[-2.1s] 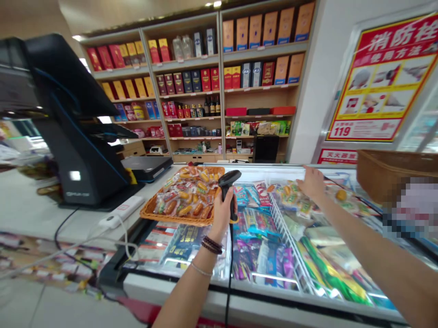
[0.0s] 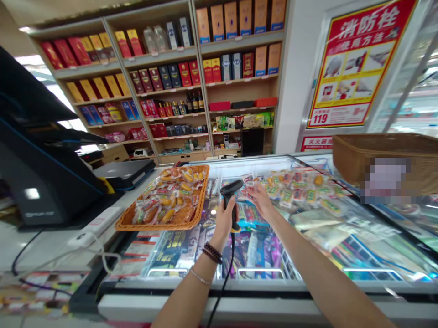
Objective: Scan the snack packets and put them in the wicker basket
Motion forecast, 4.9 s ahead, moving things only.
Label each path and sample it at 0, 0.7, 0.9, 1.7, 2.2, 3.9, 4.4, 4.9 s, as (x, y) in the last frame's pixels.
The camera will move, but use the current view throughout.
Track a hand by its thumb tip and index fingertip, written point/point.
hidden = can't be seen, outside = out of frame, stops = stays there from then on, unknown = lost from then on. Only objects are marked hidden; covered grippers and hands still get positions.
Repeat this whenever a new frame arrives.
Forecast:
black handheld barcode scanner: (230, 193) (237, 196) (239, 196) (240, 196) (229, 190) (194, 184) (227, 193) (228, 195)
small clear snack packet: hidden hidden hidden hidden hidden (222, 191) (243, 193) (245, 191)
left hand: (238, 193)/(234, 205) (244, 197)/(241, 207) (246, 198)/(242, 208) (247, 200)/(243, 210) (237, 192)/(234, 205) (200, 182)/(200, 196) (233, 192)/(230, 203) (235, 196)/(232, 206)
right hand: (243, 190)/(250, 187) (245, 191)/(252, 189) (246, 192)/(253, 189) (247, 192)/(251, 187) (248, 183)/(252, 173) (213, 188)/(220, 192) (235, 193)/(241, 190) (236, 192)/(241, 190)

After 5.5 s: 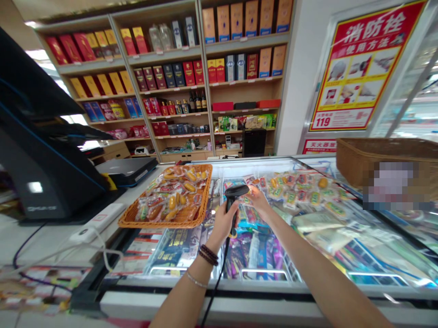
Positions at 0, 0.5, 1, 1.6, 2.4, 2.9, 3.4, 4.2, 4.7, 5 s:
black handheld barcode scanner: (234, 195) (235, 196) (235, 195) (232, 195) (234, 196) (226, 190) (214, 188) (193, 186) (236, 190) (235, 194)
small clear snack packet: (250, 190) (251, 190) (251, 191) (250, 192) (250, 191) (263, 178) hidden hidden hidden hidden
clear snack packet with green label: hidden hidden hidden hidden hidden hidden hidden (227, 190) (251, 194) (253, 193)
left hand: (240, 198)/(236, 208) (241, 199)/(237, 208) (242, 200)/(237, 209) (239, 199)/(233, 207) (241, 200)/(234, 209) (233, 192)/(228, 203) unknown
right hand: (239, 192)/(244, 191) (239, 192)/(243, 191) (239, 193)/(242, 190) (238, 193)/(244, 191) (238, 194)/(243, 190) (258, 178)/(261, 170) (218, 173)/(217, 169) (218, 185)/(224, 183) (249, 188)/(253, 186) (249, 187)/(253, 187)

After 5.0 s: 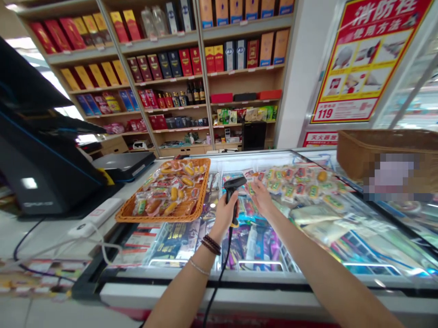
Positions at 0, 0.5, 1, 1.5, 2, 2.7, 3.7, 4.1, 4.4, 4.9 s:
black handheld barcode scanner: (233, 188) (233, 189) (234, 189) (234, 189) (238, 184) (247, 171) (159, 191) (166, 192) (205, 182) (230, 191)
clear snack packet with green label: (251, 187) (251, 186) (251, 186) (252, 187) (255, 179) (302, 164) hidden hidden hidden hidden
clear packet with reddish snack: hidden hidden hidden hidden hidden hidden (188, 183) (199, 176) (240, 185) (254, 184)
left hand: (241, 188)/(236, 198) (243, 189)/(235, 199) (244, 189)/(236, 200) (244, 190)/(236, 201) (248, 183)/(240, 195) (258, 168)/(250, 183) (167, 186)/(165, 201) (172, 188)/(173, 202) (212, 181)/(210, 195) (238, 192)/(233, 202)
right hand: (247, 181)/(251, 180) (244, 188)/(251, 179) (244, 189)/(250, 180) (243, 189)/(251, 180) (250, 180)/(257, 174) (293, 158)/(297, 142) (186, 196)/(185, 188) (193, 179)/(198, 183) (231, 188)/(236, 183) (250, 184)/(251, 179)

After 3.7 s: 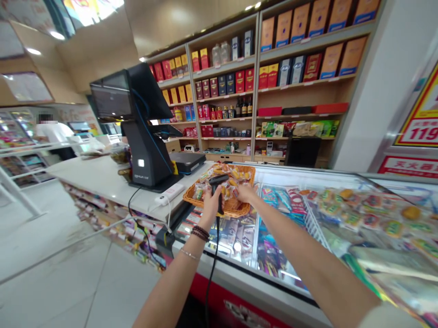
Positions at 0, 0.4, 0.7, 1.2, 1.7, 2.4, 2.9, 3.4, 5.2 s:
black handheld barcode scanner: (217, 184) (222, 186) (256, 185) (279, 199) (286, 201) (284, 200) (286, 200) (313, 185) (213, 179)
clear packet with reddish snack: (233, 185) (246, 180) (288, 197) (304, 200) (305, 200) (304, 199) (306, 198) (350, 191) hidden
left hand: (224, 181)/(219, 194) (229, 183)/(225, 196) (264, 184)/(258, 198) (289, 201)/(279, 211) (295, 204)/(284, 213) (296, 204)/(285, 212) (297, 204)/(286, 211) (327, 184)/(312, 197) (220, 173)/(217, 187)
right hand: (230, 195)/(230, 189) (240, 181)/(244, 186) (278, 197)/(283, 195) (300, 198)/(300, 195) (295, 201)/(297, 198) (294, 201)/(296, 198) (294, 200)/(298, 196) (348, 188)/(355, 182) (227, 188)/(229, 184)

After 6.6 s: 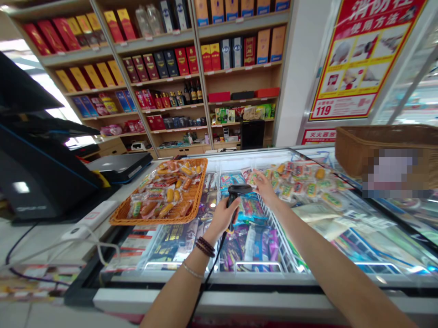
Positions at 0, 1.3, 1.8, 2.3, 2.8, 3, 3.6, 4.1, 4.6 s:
black handheld barcode scanner: (236, 193) (246, 174) (156, 179) (152, 186) (174, 179) (214, 180) (231, 189) (232, 188) (233, 185)
small clear snack packet: (254, 179) (299, 165) hidden hidden hidden hidden hidden hidden hidden
clear packet with orange-brown snack: hidden hidden hidden (184, 182) (212, 181) (233, 186) (251, 180) stops
left hand: (244, 196)/(236, 209) (254, 170)/(247, 184) (164, 175)/(164, 190) (153, 182)/(158, 194) (180, 175)/(181, 191) (221, 175)/(217, 190) (239, 189)/(233, 200) stops
right hand: (249, 176)/(251, 172) (298, 156)/(300, 154) (205, 168)/(197, 162) (188, 188)/(182, 189) (206, 171)/(208, 177) (228, 182)/(234, 181) (241, 184)/(246, 179) (242, 185)/(246, 180) (246, 179)/(250, 174)

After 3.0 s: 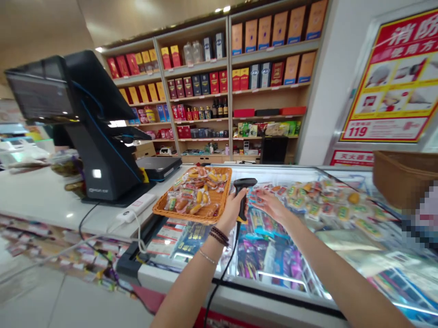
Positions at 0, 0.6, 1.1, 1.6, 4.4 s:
black handheld barcode scanner: (242, 188) (257, 198) (258, 198) (259, 194) (186, 193)
clear packet with orange-brown snack: (257, 197) (275, 193) (275, 193) (275, 192) hidden
left hand: (250, 184)/(244, 197) (266, 199)/(257, 209) (267, 199)/(259, 208) (268, 197)/(260, 208) (193, 187)/(188, 201)
right hand: (253, 192)/(258, 192) (266, 196)/(269, 192) (266, 197)/(269, 193) (270, 192)/(274, 187) unknown

